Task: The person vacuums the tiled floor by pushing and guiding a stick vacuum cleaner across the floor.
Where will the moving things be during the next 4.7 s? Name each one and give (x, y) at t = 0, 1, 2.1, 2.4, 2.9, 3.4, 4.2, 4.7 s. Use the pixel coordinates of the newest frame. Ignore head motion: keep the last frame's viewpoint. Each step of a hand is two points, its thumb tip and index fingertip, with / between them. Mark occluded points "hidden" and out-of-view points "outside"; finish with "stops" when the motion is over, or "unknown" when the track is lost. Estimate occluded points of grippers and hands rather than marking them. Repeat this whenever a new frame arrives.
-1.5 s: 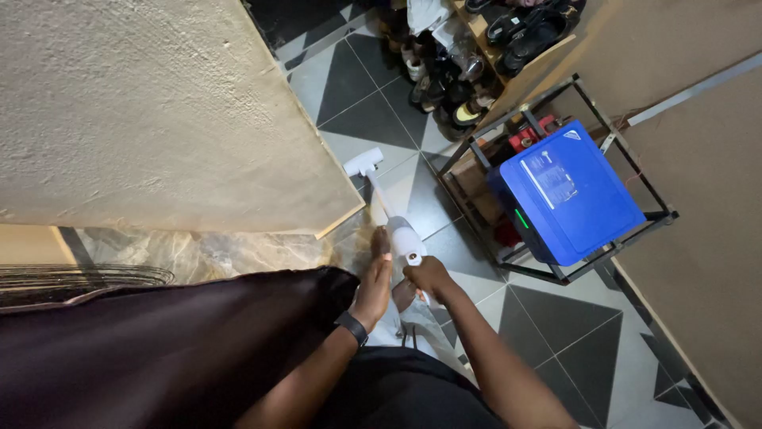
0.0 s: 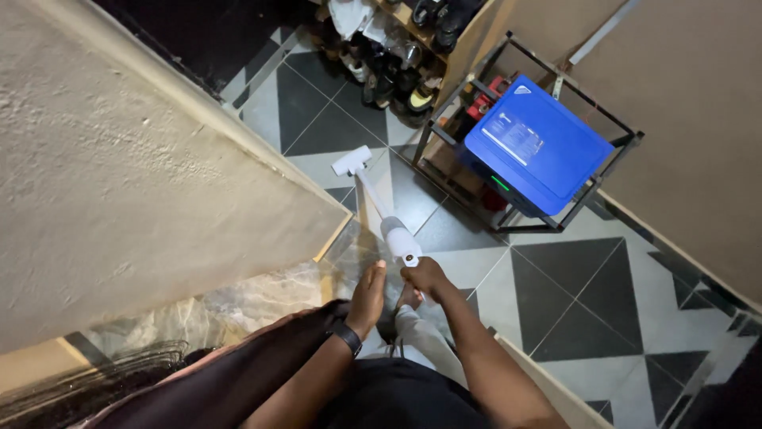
white stick vacuum cleaner: (391, 225) (419, 311) (387, 261) (386, 272) (379, 217) (387, 190) (373, 214) (395, 180)
left hand: (381, 268)/(384, 265) (368, 278)/(373, 276) (349, 286)/(358, 288) (349, 284)/(360, 286) (346, 277)/(353, 272) (335, 298)/(341, 277) (338, 292)/(340, 275) (329, 281)/(334, 278)
right hand: (405, 273)/(408, 280) (430, 375)/(431, 383) (381, 307)/(402, 282) (376, 328)/(377, 334) (365, 257)/(367, 267) (378, 230)/(380, 233) (353, 255)/(353, 264) (383, 216)/(384, 220)

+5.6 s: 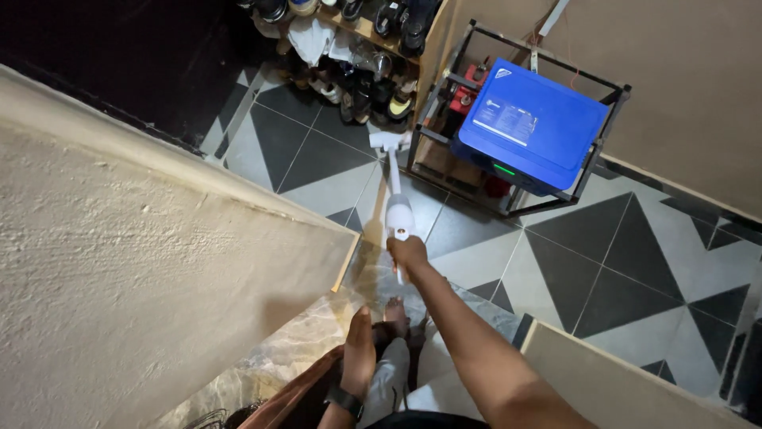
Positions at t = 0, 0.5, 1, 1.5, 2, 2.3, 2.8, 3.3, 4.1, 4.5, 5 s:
white stick vacuum cleaner: (398, 203) (399, 178) (403, 235) (449, 311) (448, 291) (449, 275) (440, 303) (432, 282) (428, 298) (432, 275) (438, 283)
left hand: (366, 316)/(366, 309) (365, 332)/(366, 309) (377, 326)/(376, 305) (393, 327)/(392, 305) (391, 317)/(394, 305) (389, 333)/(386, 310) (390, 329)/(392, 316) (385, 331)/(386, 321) (384, 330)/(385, 320) (379, 326)/(381, 316) (378, 330)/(381, 322)
right hand: (391, 244)/(393, 251) (395, 220)/(397, 223) (404, 286)/(412, 292) (466, 370)/(467, 380) (449, 339)/(449, 348) (449, 318)/(449, 327) (430, 350)/(430, 356) (412, 328)/(413, 331) (408, 346)/(406, 354) (411, 322)/(410, 328) (421, 332)/(425, 330)

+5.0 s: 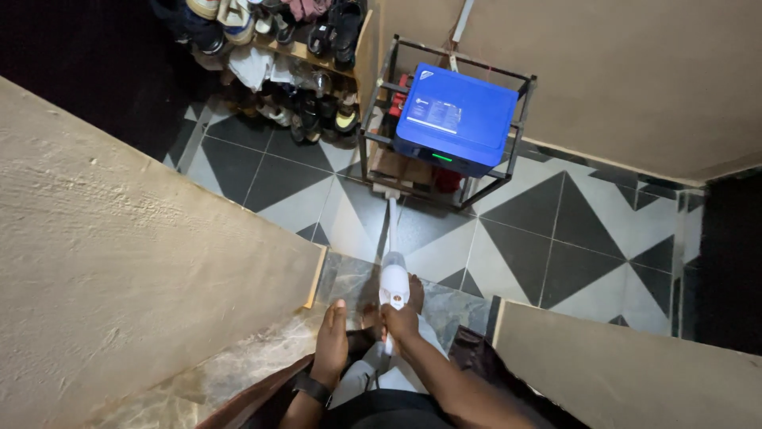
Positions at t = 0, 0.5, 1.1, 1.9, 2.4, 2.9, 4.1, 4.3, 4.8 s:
white stick vacuum cleaner: (394, 261) (408, 276) (412, 263) (429, 265) (439, 274) (448, 276) (458, 287) (459, 274) (461, 270)
left hand: (340, 306)/(345, 302) (357, 301)/(357, 295) (360, 304)/(362, 300) (369, 300)/(371, 297) (382, 301)/(383, 299) (387, 298)/(390, 297) (395, 297)/(399, 299) (394, 298)/(397, 297) (388, 299)/(386, 294)
right hand: (385, 308)/(389, 306) (398, 325)/(396, 332) (399, 309)/(398, 315) (417, 309)/(415, 314) (431, 323)/(431, 327) (440, 322)/(438, 330) (456, 339)/(455, 345) (453, 321)/(453, 326) (455, 315)/(456, 321)

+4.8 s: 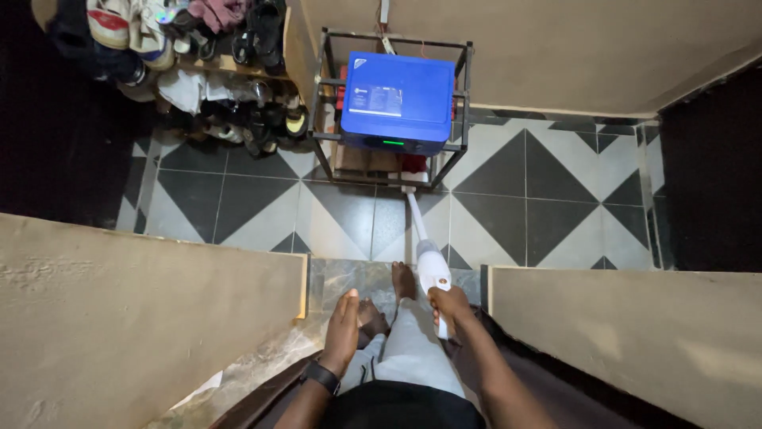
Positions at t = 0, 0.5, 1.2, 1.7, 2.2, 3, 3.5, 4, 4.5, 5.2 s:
white stick vacuum cleaner: (426, 249) (441, 298) (461, 297) (419, 270) (403, 269) (452, 313) (435, 304) (401, 298) (438, 309) (411, 303)
left hand: (354, 296)/(355, 291) (367, 295)/(371, 291) (396, 305)/(397, 310) (391, 334)/(396, 330) (393, 343)/(394, 334) (408, 318)/(413, 311) (412, 316)/(418, 313) (401, 332)/(402, 325) stops
right hand: (429, 295)/(431, 300) (462, 353)/(462, 360) (506, 345)/(507, 344) (454, 301)/(459, 305) (436, 302)/(441, 304) (507, 348)/(513, 350) (490, 336)/(493, 332) (451, 326)/(457, 323) (498, 335)/(499, 332) (468, 329)/(469, 322)

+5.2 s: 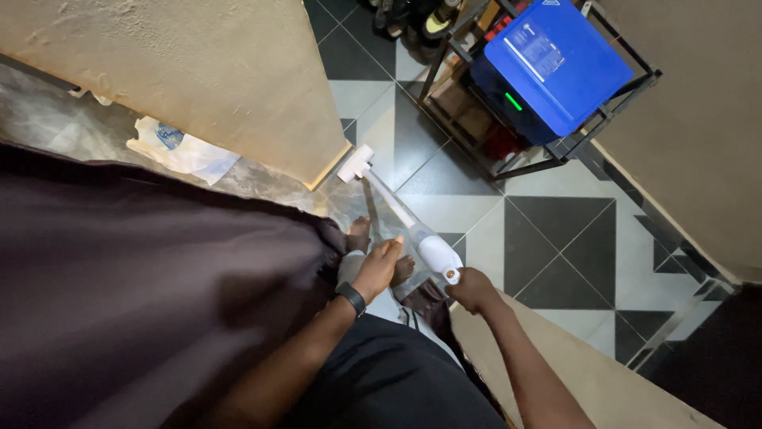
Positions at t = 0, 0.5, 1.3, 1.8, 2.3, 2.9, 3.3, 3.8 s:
white stick vacuum cleaner: (420, 234) (430, 262) (394, 253) (405, 284) (378, 252) (420, 329) (406, 310) (399, 297)
left hand: (400, 248)/(402, 247) (390, 249)/(395, 248) (361, 241)/(361, 252) (352, 238)/(354, 250) (340, 236)/(341, 251) (344, 238)/(346, 250) (348, 247)/(355, 251) (349, 249)/(348, 263)
right hand: (449, 289)/(452, 286) (464, 321)/(468, 316) (413, 312)/(423, 304) (432, 354)/(436, 339) (396, 309)/(402, 301) (436, 404)/(439, 398) (403, 380)/(412, 384) (385, 355)/(393, 358)

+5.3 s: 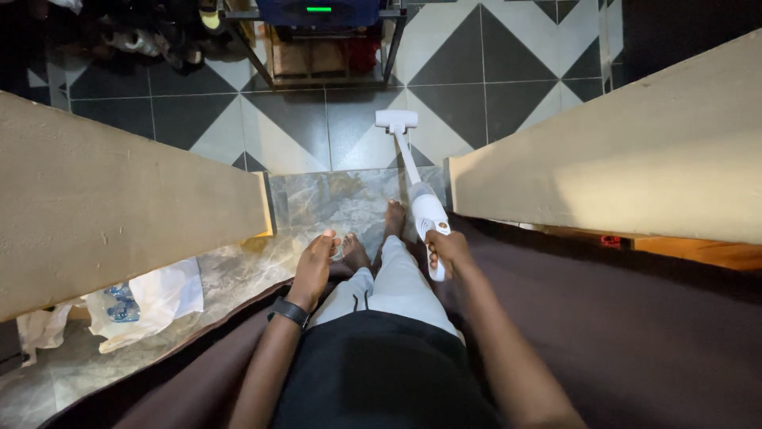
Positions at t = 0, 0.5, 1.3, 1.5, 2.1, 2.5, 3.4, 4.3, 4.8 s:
white stick vacuum cleaner: (420, 194) (420, 233) (431, 231) (435, 219) (442, 174) (462, 136) (497, 72) (471, 26) outside
left hand: (327, 233)/(334, 235) (332, 230)/(340, 231) (339, 225)/(344, 228) (344, 222)/(349, 225) (342, 205)/(349, 209) (344, 183)/(349, 190) (380, 114)/(382, 126) (393, 14)/(397, 40) outside/(380, 4)
right hand: (427, 240)/(429, 244) (417, 276)/(422, 279) (426, 279)/(430, 281) (429, 266)/(432, 270) (430, 221)/(430, 226) (447, 177)/(451, 183) (506, 88)/(488, 109) (489, 54)/(476, 80) (467, 5)/(460, 23)

